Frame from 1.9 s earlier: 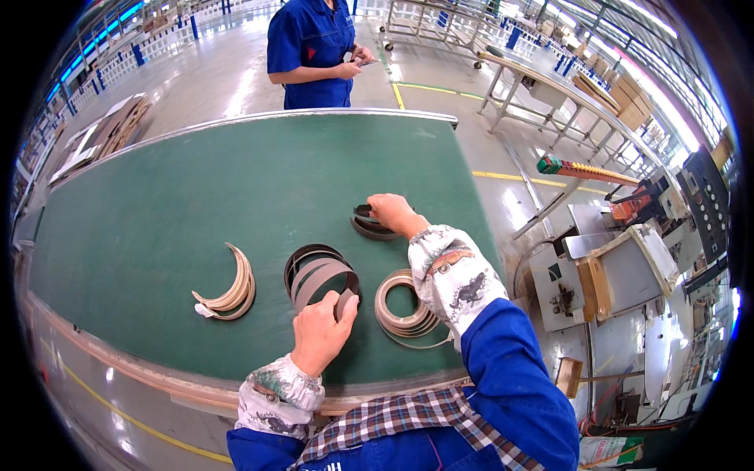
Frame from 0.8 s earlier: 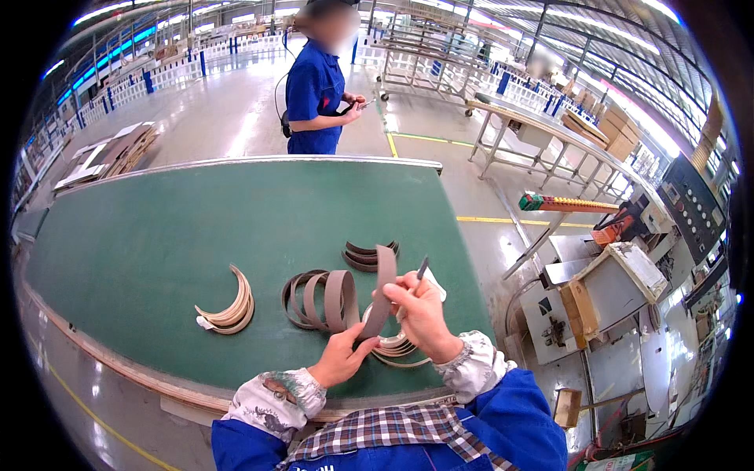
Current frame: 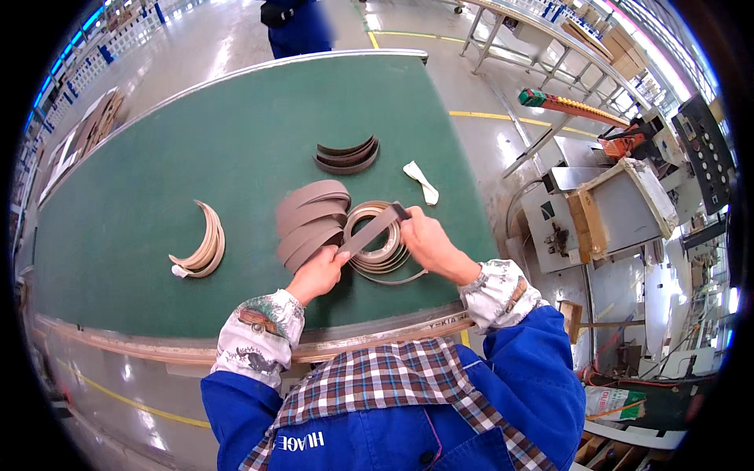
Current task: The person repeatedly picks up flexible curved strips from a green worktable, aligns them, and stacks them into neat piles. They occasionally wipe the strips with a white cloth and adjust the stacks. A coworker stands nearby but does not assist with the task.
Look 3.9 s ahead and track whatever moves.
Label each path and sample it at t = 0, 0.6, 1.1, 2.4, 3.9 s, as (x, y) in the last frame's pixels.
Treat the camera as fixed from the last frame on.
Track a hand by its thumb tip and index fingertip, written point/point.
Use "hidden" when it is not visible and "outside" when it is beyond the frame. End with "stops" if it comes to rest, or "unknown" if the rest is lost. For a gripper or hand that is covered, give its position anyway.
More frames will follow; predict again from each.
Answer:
brown edge banding coil: (313, 224) (316, 228) (325, 212) (305, 217) (327, 211)
knife with black blade: (401, 212) (362, 259) (363, 181) (359, 138) hidden
short brown strip: hidden hidden hidden (350, 183) (357, 140)
left hand: (346, 254)/(337, 266) (356, 265)/(352, 278) (347, 261)/(340, 276) (306, 237)/(302, 259) (332, 254)/(316, 267)
right hand: (403, 223)/(407, 223) (378, 272)/(379, 265) (373, 191)/(369, 183) (354, 157)/(365, 148) (357, 140)/(354, 129)

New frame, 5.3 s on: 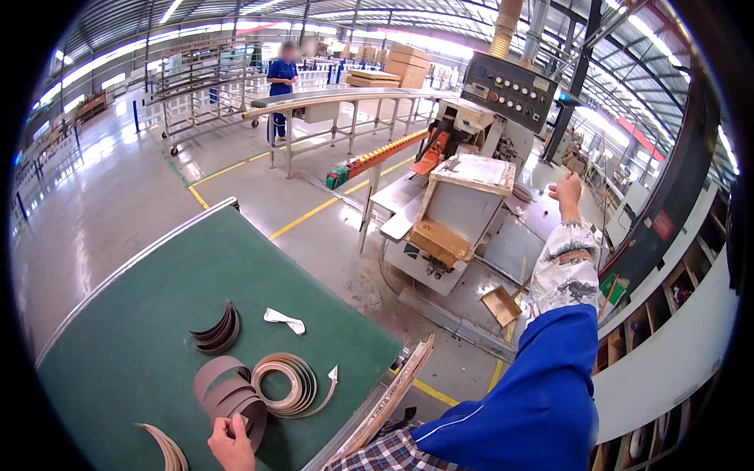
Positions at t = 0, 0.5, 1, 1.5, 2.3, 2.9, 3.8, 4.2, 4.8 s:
knife with black blade: hidden hidden hidden (539, 205) (433, 256) (418, 252) (467, 238) (505, 226) hidden
left hand: (234, 415)/(238, 431) (233, 416)/(235, 430) (231, 409)/(233, 413) (230, 407)/(230, 410) unknown
right hand: (562, 176)/(562, 174) (537, 166)/(536, 164) (484, 202)/(482, 194) (523, 212)/(520, 201) (425, 266)/(415, 210) (407, 262)/(395, 210) (580, 347)/(625, 300) (473, 258)/(469, 171) (574, 193)/(574, 188)

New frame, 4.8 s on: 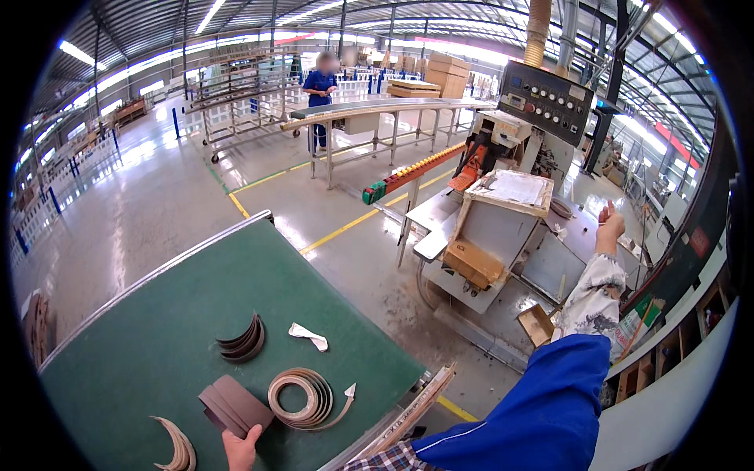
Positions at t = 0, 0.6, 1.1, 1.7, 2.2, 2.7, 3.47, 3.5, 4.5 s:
brown edge banding coil: (236, 406) (231, 431) (241, 435) (239, 425) (223, 445) (235, 432) (236, 421) (233, 423) (202, 452)
knife with black blade: hidden hidden hidden hidden hidden hidden (443, 253) (450, 252) (259, 437)
left hand: (257, 427)/(246, 418) (266, 445)/(256, 447) (268, 451)/(261, 449) (248, 446)/(246, 443) (235, 459)/(230, 451) (262, 468)/(252, 463) (252, 445)/(245, 443) (250, 446)/(243, 443) (247, 454)/(262, 464)
right hand: (611, 213)/(611, 208) (592, 208)/(601, 202) (522, 246)/(520, 236) (574, 201)/(569, 201) (359, 336)/(348, 331) (298, 443)/(288, 441) (455, 246)/(435, 239) (456, 239)/(439, 230) (276, 440)/(269, 435)

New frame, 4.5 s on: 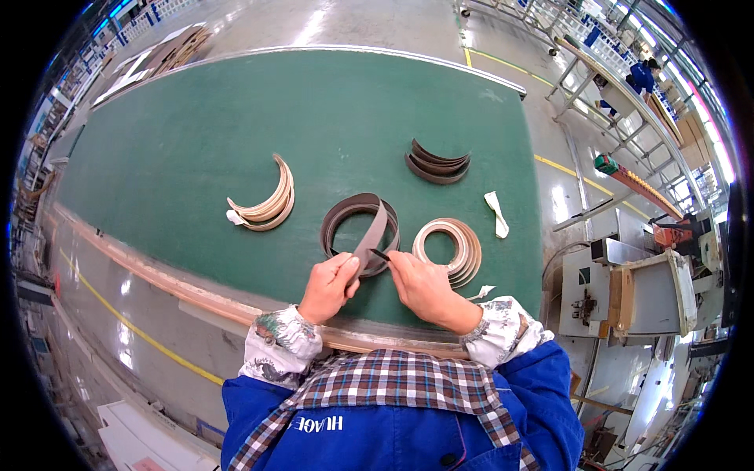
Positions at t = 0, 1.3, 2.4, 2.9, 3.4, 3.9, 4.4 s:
brown edge banding coil: (359, 234) (410, 289) (431, 277) (439, 276) (450, 271) (458, 285) (458, 291)
knife with black blade: (381, 254) (419, 237) (479, 269) (515, 265) (519, 254) (506, 262) (530, 264)
left hand: (354, 260)/(355, 280) (388, 290)/(365, 293) (452, 160)/(446, 158) (453, 248)/(456, 245) (437, 218)/(443, 234) (450, 261)/(456, 263) (441, 271)/(449, 269)
right hand: (393, 271)/(392, 261) (420, 258)/(429, 242) (472, 280)/(483, 266) (516, 271)/(502, 271) (525, 260)/(504, 269) (506, 271)/(492, 282) (510, 295)/(526, 279)

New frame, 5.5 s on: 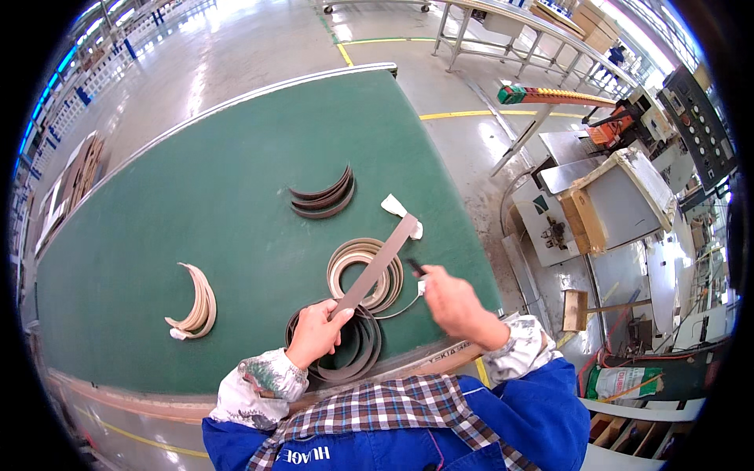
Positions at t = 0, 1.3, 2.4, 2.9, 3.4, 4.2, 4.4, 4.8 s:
brown edge banding coil: (339, 341) (333, 337) (317, 350) (318, 335) (316, 332) (329, 325) stops
knife with black blade: (417, 270) (357, 220) (313, 252) (307, 149) (294, 166) (402, 229) (408, 232) (358, 299)
beige edge banding coil: (365, 274) (365, 274) (364, 307) (375, 273) stops
short brown strip: hidden hidden hidden (318, 193) (347, 169) hidden hidden hidden
left hand: (350, 311)/(346, 322) (340, 321)/(344, 328) (325, 343)/(329, 348) (318, 304)/(328, 315) (317, 303)/(325, 317) (334, 319)/(328, 333) (344, 311)/(333, 312) (349, 309)/(343, 316)
right hand: (427, 286)/(424, 278) (368, 234)/(369, 223) (324, 279)/(325, 264) (320, 166)/(318, 152) (303, 177)/(304, 167) (394, 243)/(401, 249) (400, 246)/(411, 235) (370, 313)/(375, 308)

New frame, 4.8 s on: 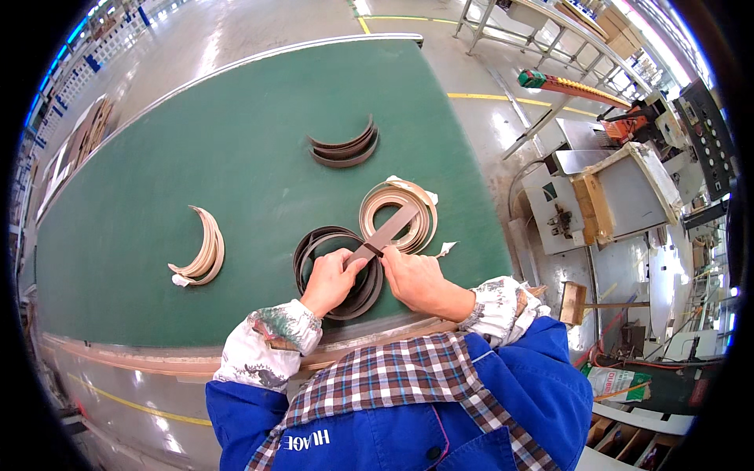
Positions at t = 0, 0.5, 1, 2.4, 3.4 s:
brown edge banding coil: (338, 272) (337, 274) (340, 263) (306, 246) (303, 251)
knife with black blade: (373, 250) (372, 258) (384, 191) (275, 124) (331, 110)
short brown strip: hidden hidden hidden (305, 163) (334, 141)
left hand: (362, 260)/(356, 268) (364, 261)/(360, 268) (367, 271)/(367, 272) (295, 220)/(292, 234) (302, 239)/(304, 250)
right hand: (385, 264)/(390, 259) (384, 272)/(389, 268) (394, 204)/(390, 199) (282, 132)/(287, 125) (337, 118)/(344, 115)

